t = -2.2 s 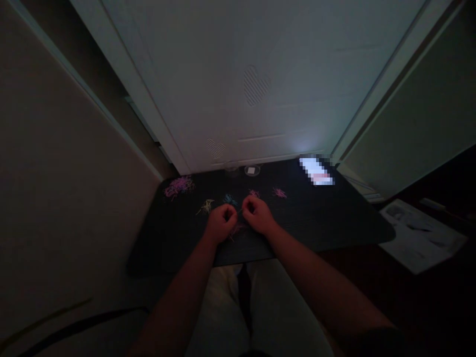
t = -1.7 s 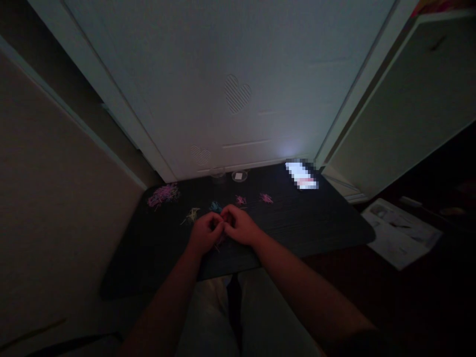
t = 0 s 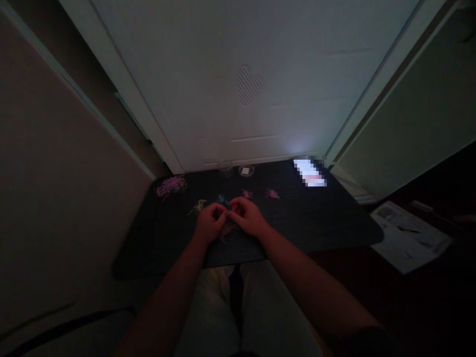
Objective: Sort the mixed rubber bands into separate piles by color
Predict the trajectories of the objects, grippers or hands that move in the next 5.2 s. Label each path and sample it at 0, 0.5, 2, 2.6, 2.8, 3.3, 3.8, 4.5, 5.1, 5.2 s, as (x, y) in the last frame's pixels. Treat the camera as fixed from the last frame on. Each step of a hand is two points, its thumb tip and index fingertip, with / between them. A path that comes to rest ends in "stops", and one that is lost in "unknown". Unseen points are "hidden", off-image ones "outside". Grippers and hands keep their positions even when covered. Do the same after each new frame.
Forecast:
yellow-green rubber band: (228, 211) (231, 209) (233, 209) (229, 215) (231, 212) (229, 216) (231, 211) (197, 204) stops
left hand: (227, 213)/(225, 215) (228, 214)/(226, 216) (228, 215)/(228, 218) (228, 216)/(227, 217) (227, 216)/(227, 218) (225, 217)/(225, 219) (231, 213)/(231, 209) (196, 205)/(197, 204) (185, 210)/(189, 201) (194, 208)/(192, 198)
right hand: (229, 213)/(230, 208) (237, 204)/(237, 206) (240, 199)/(243, 203) (230, 215)/(235, 214) (233, 209)/(235, 211) (243, 196)/(245, 200) (231, 210)/(234, 212) (237, 203)/(240, 206) (235, 208)/(238, 210) (235, 208)/(238, 210)

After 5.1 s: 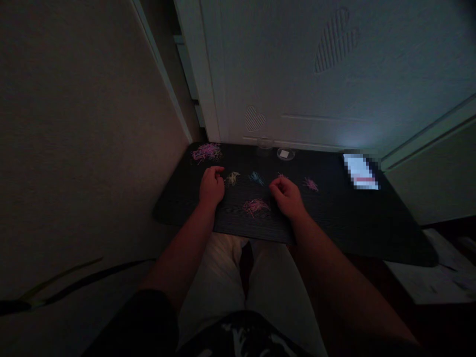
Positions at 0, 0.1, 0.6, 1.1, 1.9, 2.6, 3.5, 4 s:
yellow-green rubber band: (225, 178) (227, 176) (238, 177) hidden hidden hidden hidden hidden
left hand: (218, 177)/(223, 169) (226, 177)/(226, 167) (235, 180)/(235, 179) (240, 179)/(239, 178) (235, 178)/(238, 177) stops
right hand: (270, 187)/(272, 189) (270, 186)/(271, 190) (267, 189)/(269, 192) (266, 191)/(267, 194) (274, 209)/(268, 204) (274, 203)/(270, 204) (280, 203)/(274, 200) (279, 202)/(278, 202)

